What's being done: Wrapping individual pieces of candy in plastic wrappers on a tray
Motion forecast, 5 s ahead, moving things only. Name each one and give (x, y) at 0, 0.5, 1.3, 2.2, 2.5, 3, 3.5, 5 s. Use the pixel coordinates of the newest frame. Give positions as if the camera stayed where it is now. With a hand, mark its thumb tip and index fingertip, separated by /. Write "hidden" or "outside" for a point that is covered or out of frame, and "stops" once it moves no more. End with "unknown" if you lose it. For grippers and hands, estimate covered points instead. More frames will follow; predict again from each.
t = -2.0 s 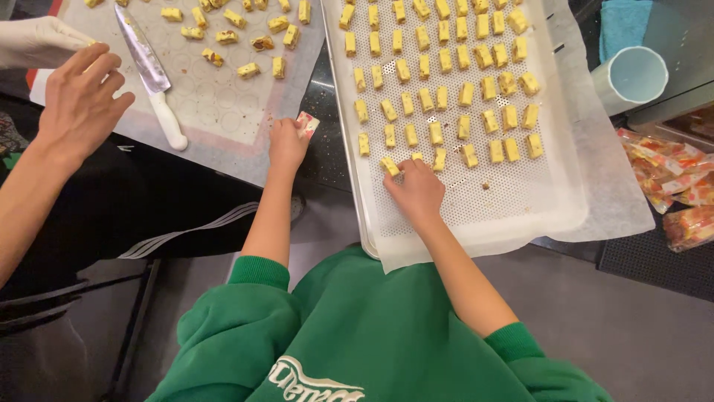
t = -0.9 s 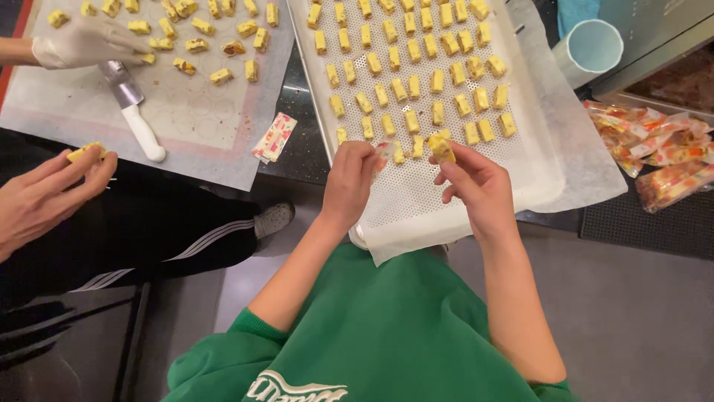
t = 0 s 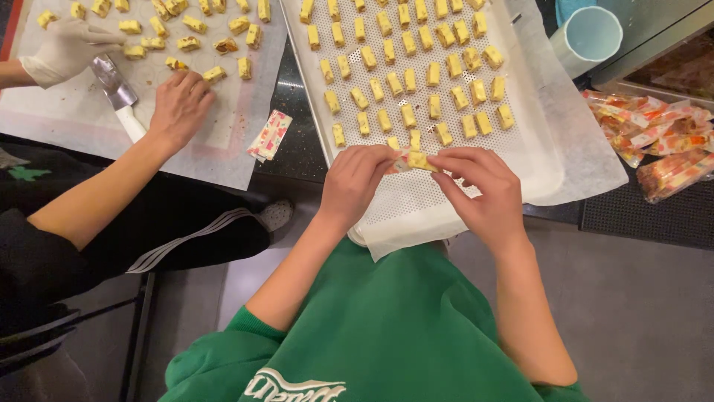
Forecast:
yellow nougat piece: (394, 144) (394, 144) (394, 144) (394, 144) (394, 144) (394, 144) (387, 146) (422, 117)
pink-patterned plastic candy wrapper: (399, 165) (405, 164) (410, 159) (426, 173) (431, 189) (688, 115) hidden hidden
pink-patterned plastic candy wrapper: (270, 134) (270, 134) (270, 134) (270, 134) (270, 134) (270, 134) (272, 125) (368, 148)
left hand: (391, 158)/(395, 157) (395, 161)/(399, 159) (404, 157)/(404, 155) (422, 165)/(424, 160) (429, 180)/(430, 173) (268, 125)/(259, 116) (273, 139)/(268, 127) (364, 146)/(361, 142)
right hand: (432, 173)/(430, 158) (435, 168)/(434, 151) (430, 165)/(436, 148) (427, 171)/(426, 148) (430, 188)/(422, 161) (669, 123)/(670, 117) (380, 163)/(396, 150) (435, 126)/(431, 108)

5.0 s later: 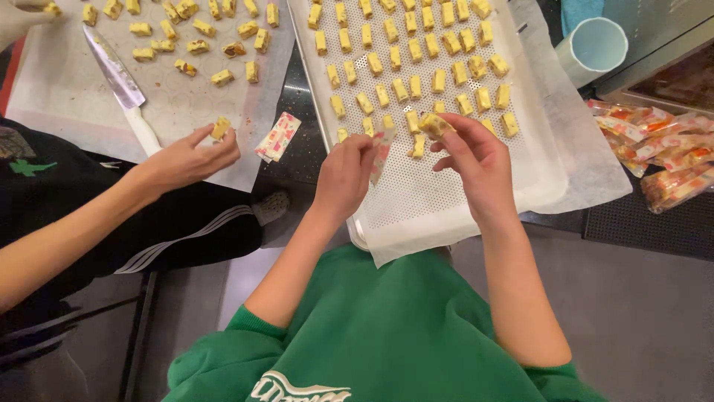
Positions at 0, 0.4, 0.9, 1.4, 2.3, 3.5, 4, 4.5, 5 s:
yellow nougat piece: (435, 125) (437, 152) (456, 162) (464, 181) hidden hidden hidden hidden hidden
yellow nougat piece: (419, 145) (419, 145) (419, 145) (419, 145) (419, 145) (419, 145) (419, 145) (418, 143) (443, 159)
pink-patterned plastic candy wrapper: (379, 154) (405, 168) (415, 167) (422, 173) (459, 200) outside stops
left hand: (374, 151)/(371, 148) (396, 167)/(395, 165) (397, 162)/(398, 160) (405, 167)/(407, 162) (452, 197)/(450, 192) (404, 161)/(398, 146) (395, 174)/(402, 161) (363, 203)/(372, 200) (324, 127)/(323, 113)
right hand: (447, 133)/(442, 115) (444, 150)/(439, 128) (451, 159)/(455, 143) (449, 176)/(444, 167) (464, 205)/(469, 178) outside (418, 160)/(413, 153) (418, 156)/(428, 148) (455, 167)/(445, 166)

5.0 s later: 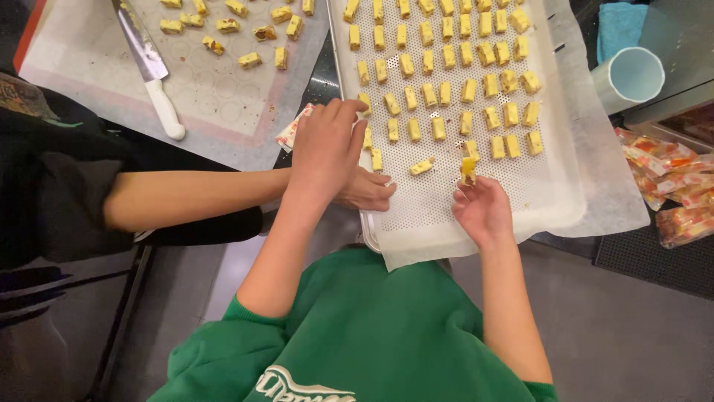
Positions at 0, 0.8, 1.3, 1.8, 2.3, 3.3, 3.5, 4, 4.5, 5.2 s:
yellow nougat piece: (469, 169) (484, 177) (480, 172) (482, 151) (470, 171) (592, 193) (635, 194) (707, 190) outside (696, 189)
pink-patterned plastic candy wrapper: (295, 128) (309, 117) (307, 86) (420, 154) (441, 166) (575, 190) (620, 191) (713, 190) outside outside
left hand: (363, 123)/(364, 110) (303, 128)/(296, 119) (305, 97)/(306, 97) (410, 153)/(405, 151) (425, 162)/(428, 162) (539, 188)/(537, 183) (574, 189)/(570, 182) (644, 183)/(634, 180) (677, 189)/(664, 183) outside/(694, 194)
right hand: (479, 178)/(469, 176) (494, 181)/(483, 184) (490, 178)/(481, 177) (497, 167)/(492, 148) (475, 183)/(484, 156) (598, 202)/(601, 198) (642, 199)/(645, 198) (703, 197)/(709, 196) outside (704, 192)/(707, 175)

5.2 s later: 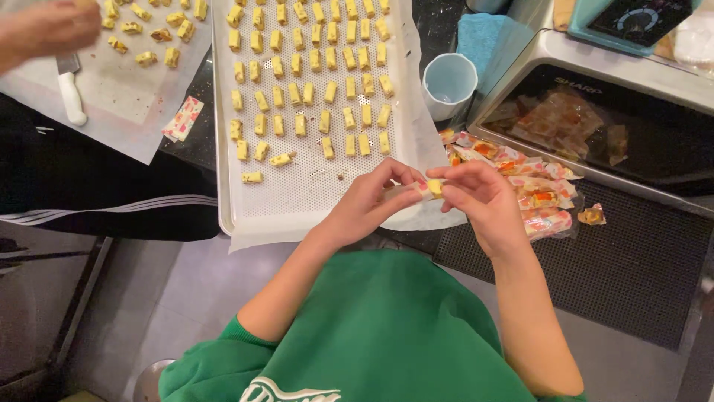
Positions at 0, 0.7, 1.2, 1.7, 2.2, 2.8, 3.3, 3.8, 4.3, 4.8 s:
yellow nougat piece: (327, 147) (327, 147) (327, 147) (327, 147) (327, 146) (332, 168) (318, 159) (345, 153) (401, 186) (427, 199)
pink-patterned plastic candy wrapper: (417, 190) (451, 217) (612, 202) (594, 221) stops
pink-patterned plastic candy wrapper: (183, 118) (183, 118) (183, 118) (183, 118) (183, 118) (208, 109) (194, 107) (313, 162) (376, 185) (411, 196)
left hand: (420, 196)/(410, 189) (454, 229)/(452, 218) (326, 198)/(333, 195) (294, 205)/(302, 204) (202, 165)/(204, 159) (204, 116)/(196, 112) (189, 116)/(193, 119) (298, 161)/(298, 160) (361, 186)/(364, 185) (396, 191)/(398, 188)
right hand: (442, 190)/(446, 174) (435, 225)/(432, 200) (626, 215)/(627, 200) (501, 175)/(504, 165) (326, 152)/(339, 147) (333, 177)/(347, 163) (318, 168)/(332, 154) (359, 169)/(369, 139) (410, 194)/(417, 172) (426, 208)/(431, 177)

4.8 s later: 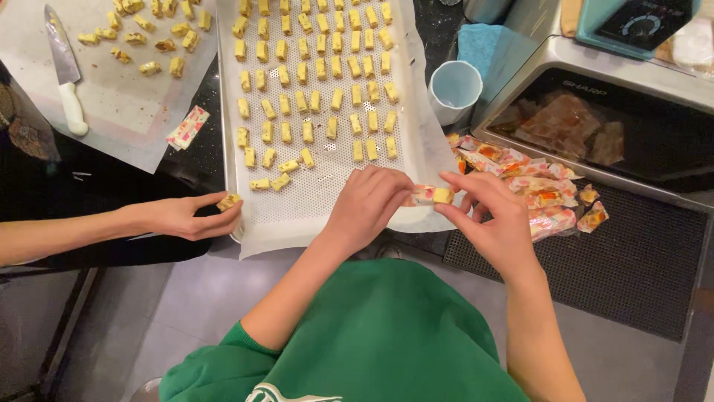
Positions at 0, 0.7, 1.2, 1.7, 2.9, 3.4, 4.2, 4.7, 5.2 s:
yellow nougat piece: (441, 195) (461, 210) (470, 220) hidden hidden hidden hidden hidden hidden
pink-patterned plastic candy wrapper: (422, 194) (449, 209) (460, 223) (460, 221) (476, 202) (603, 184) (582, 181) (569, 180) (569, 180)
pink-patterned plastic candy wrapper: (187, 127) (187, 127) (187, 127) (187, 127) (187, 127) (187, 127) (208, 121) (212, 118) (165, 103)
left hand: (408, 190)/(410, 187) (437, 200)/(437, 201) (458, 223)/(451, 220) (458, 226)/(449, 221) (431, 212)/(436, 171) (245, 205)/(241, 191) (211, 127)/(204, 119) (217, 128)/(208, 123) (168, 111)/(171, 111)
right hand: (438, 205)/(443, 175) (465, 211)/(466, 199) (472, 222)/(473, 207) (452, 224)/(448, 208) (487, 215)/(487, 189) (602, 193)/(622, 189) (415, 189)/(422, 167) (353, 164)/(368, 155) (361, 159)/(373, 156)

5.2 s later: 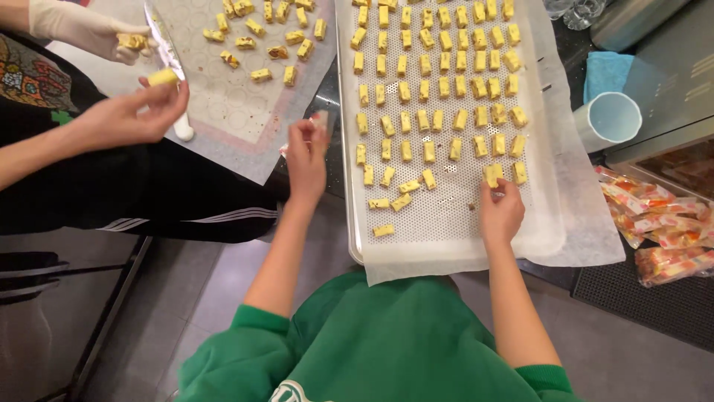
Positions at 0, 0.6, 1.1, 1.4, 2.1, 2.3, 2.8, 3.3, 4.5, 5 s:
yellow nougat piece: (490, 175) (566, 191) (613, 221) (651, 233) (647, 247) (649, 250) (654, 257) hidden hidden hidden
pink-patterned plastic candy wrapper: (318, 122) (527, 210) (606, 224) (659, 242) (669, 256) (670, 259) (682, 268) (708, 282) outside outside
left hand: (319, 130)/(316, 129) (496, 204)/(500, 200) (559, 216)/(562, 214) (592, 227)/(595, 225) (627, 242)/(624, 242) (636, 250)/(630, 247) (646, 255)/(636, 251) (660, 270)/(651, 262) (682, 300)/(696, 263) (687, 308)/(707, 273)
right hand: (484, 185)/(496, 184) (572, 207)/(579, 179) (619, 230)/(626, 221) (651, 237)/(651, 234) (642, 245)/(633, 215) (637, 247)/(621, 227) (638, 250)/(617, 239) (644, 268)/(632, 248) (659, 288)/(644, 255) (651, 292)/(642, 267)

